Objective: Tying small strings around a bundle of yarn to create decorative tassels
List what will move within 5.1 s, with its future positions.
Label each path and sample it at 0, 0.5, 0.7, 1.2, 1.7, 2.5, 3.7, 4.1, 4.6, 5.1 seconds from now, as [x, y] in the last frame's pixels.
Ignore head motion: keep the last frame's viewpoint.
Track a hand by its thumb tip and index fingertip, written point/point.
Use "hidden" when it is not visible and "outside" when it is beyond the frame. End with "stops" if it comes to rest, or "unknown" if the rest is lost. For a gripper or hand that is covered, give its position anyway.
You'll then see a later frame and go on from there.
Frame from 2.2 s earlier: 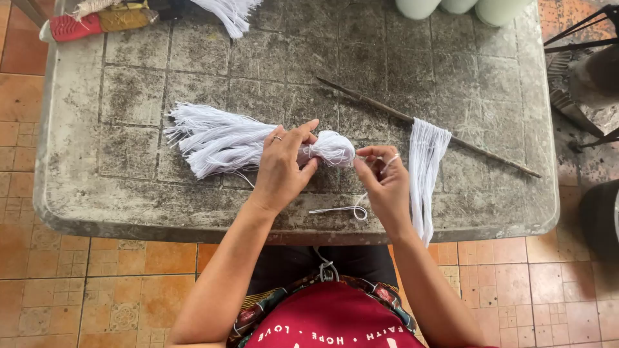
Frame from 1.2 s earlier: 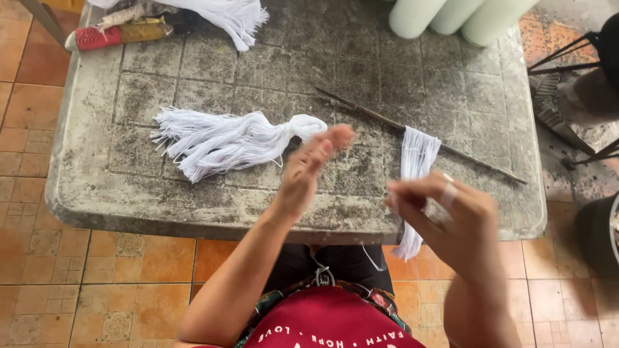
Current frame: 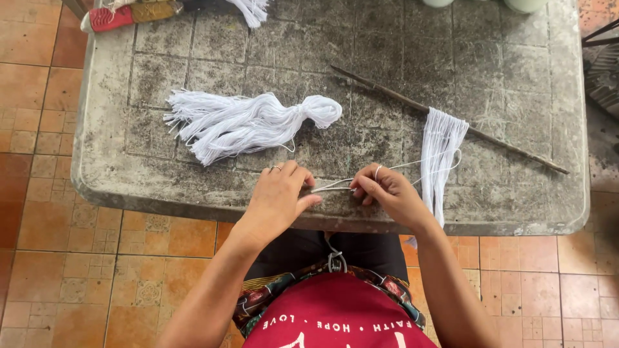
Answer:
small bunch of white strings: [353, 182] [384, 189] [438, 138] [358, 163] [356, 194] [375, 195] [378, 188] [382, 203] [373, 202] [388, 184]
left hand: [319, 200]/[307, 186] [367, 194]/[378, 166] [307, 164]/[319, 169] [337, 167]/[335, 167] [349, 184]/[346, 178] [365, 162]/[360, 162] [349, 158]/[351, 162] [365, 176]/[362, 182] [361, 165]/[360, 167] [381, 181]/[377, 181]
right hand: [361, 177]/[353, 185] [378, 160]/[376, 157] [494, 117]/[497, 125] [338, 172]/[337, 167] [345, 195]/[348, 187] [376, 170]/[379, 168] [379, 166]/[375, 165] [368, 182]/[367, 180] [372, 200]/[370, 194] [431, 154]/[395, 135]

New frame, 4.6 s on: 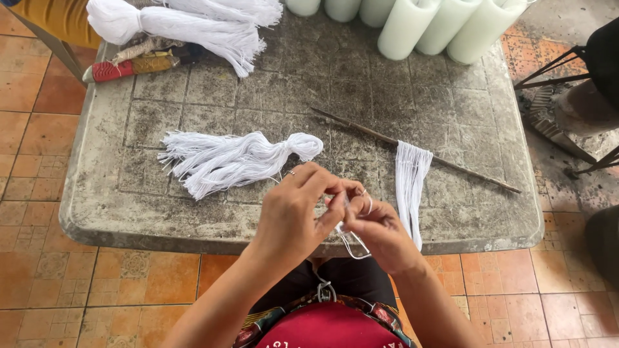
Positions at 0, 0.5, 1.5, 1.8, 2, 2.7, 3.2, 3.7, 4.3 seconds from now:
small bunch of white strings: [350, 227] [361, 211] [357, 153] [343, 164] [341, 150] [372, 196] [361, 190] [365, 195] [366, 196]
left hand: [337, 195]/[336, 197] [355, 208]/[352, 209] [284, 152]/[295, 132] [292, 147]/[298, 141] [275, 158]/[281, 139] [333, 200]/[350, 187] [289, 203]/[288, 198] [302, 210]/[296, 202] [302, 203]/[296, 195]
right hand: [350, 226]/[347, 221] [394, 184]/[363, 169] [327, 163]/[326, 157] [299, 153]/[299, 146] [320, 161]/[314, 158] [389, 163]/[395, 144] [352, 192]/[358, 189] [311, 206]/[313, 197] [314, 200]/[320, 197]

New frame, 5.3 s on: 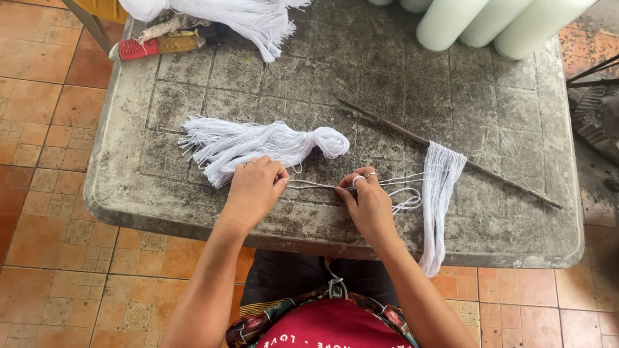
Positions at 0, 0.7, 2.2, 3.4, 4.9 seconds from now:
small bunch of white strings: [385, 189] [388, 193] [472, 189] [371, 220] [384, 216]
left hand: [285, 182]/[280, 182] [328, 202]/[316, 199] [301, 197]/[304, 191] [364, 206]/[359, 202] [363, 188]/[363, 195]
right hand: [337, 189]/[343, 189] [333, 210]/[329, 199] [504, 174]/[511, 179] [376, 202]/[377, 204] [396, 202]/[385, 208]

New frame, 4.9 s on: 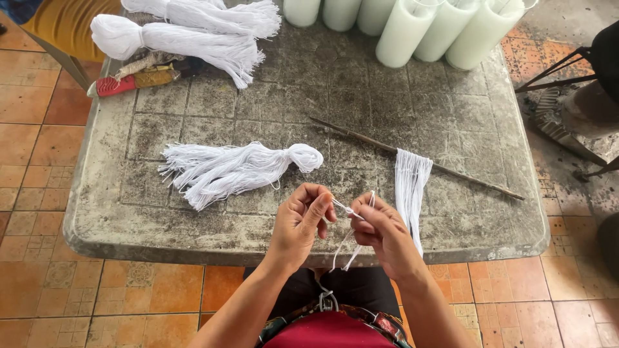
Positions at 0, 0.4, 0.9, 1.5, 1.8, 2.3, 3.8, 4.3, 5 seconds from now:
small bunch of white strings: [352, 220] [365, 216] [365, 227] [358, 225] [357, 227] [354, 228] [336, 239] [358, 214] [335, 198]
left hand: [329, 195]/[331, 203] [340, 205]/[340, 213] [338, 202]/[336, 212] [340, 207]/[338, 206] [337, 210]/[342, 222] [347, 207]/[343, 215] [345, 238]/[354, 225] [307, 182]/[310, 179] [299, 167]/[301, 161]
right hand: [362, 206]/[353, 213] [367, 207]/[351, 197] [357, 205]/[348, 202] [348, 211]/[351, 210] [364, 213]/[361, 223] [347, 227]/[357, 225] [361, 202]/[331, 200] [400, 161]/[383, 166] [320, 162]/[317, 166]

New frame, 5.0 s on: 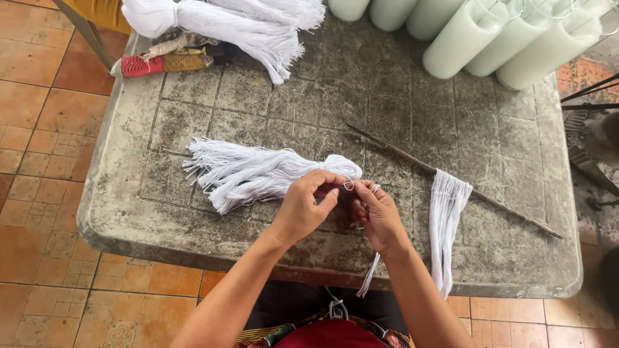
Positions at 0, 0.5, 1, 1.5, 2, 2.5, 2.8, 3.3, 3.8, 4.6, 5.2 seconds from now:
small bunch of white strings: [372, 227] [382, 243] [401, 263] [410, 235] [404, 244] [399, 242] [396, 247] [465, 239] [388, 251] [411, 299] [411, 296]
left hand: [338, 190]/[342, 184] [323, 186]/[333, 187] [386, 244]/[405, 223] [307, 232]/[307, 228] [317, 247]/[322, 239] [307, 246]/[295, 244] [308, 255]/[298, 252] [335, 250]/[344, 250] [373, 264]/[376, 264] [403, 293]/[406, 276] [407, 277]/[402, 275]
right hand: [357, 183]/[352, 186] [382, 239]/[379, 238] [411, 227]/[412, 229] [385, 234]/[398, 218] [343, 244]/[353, 235] [343, 239]/[347, 234] [325, 256]/[336, 249] [490, 210]/[497, 234] [367, 253]/[371, 252] [413, 285]/[409, 286] [414, 283]/[419, 285]

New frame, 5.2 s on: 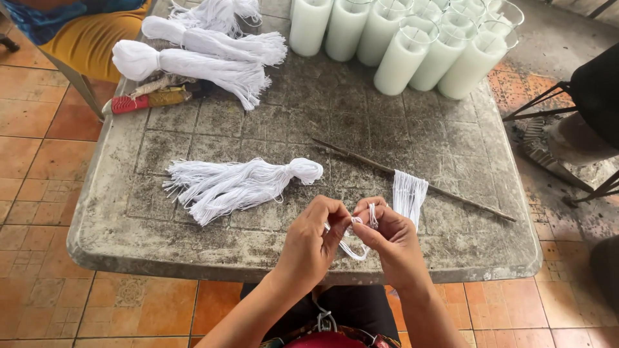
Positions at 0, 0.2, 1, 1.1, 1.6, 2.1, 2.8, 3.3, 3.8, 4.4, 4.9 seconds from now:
small bunch of white strings: [354, 237] [354, 236] [356, 227] [358, 223] [354, 229] [356, 225] [347, 231] [369, 211] [337, 194] [375, 253] [394, 218]
left hand: [349, 221]/[344, 219] [351, 226]/[350, 223] [336, 220]/[336, 228] [345, 223]/[342, 227] [347, 239]/[341, 249] [349, 209]/[350, 205] [351, 230]/[338, 191] [300, 170]/[295, 152] [300, 177]/[304, 172] [332, 196]/[351, 184] [275, 212]/[276, 208]
right hand: [356, 227]/[361, 229] [352, 226]/[350, 227] [368, 206]/[347, 213] [374, 208]/[347, 211] [349, 224]/[353, 220] [374, 216]/[370, 227] [377, 209]/[344, 204] [423, 193]/[422, 212] [311, 185]/[313, 182] [349, 228]/[349, 218] [404, 183]/[408, 183]

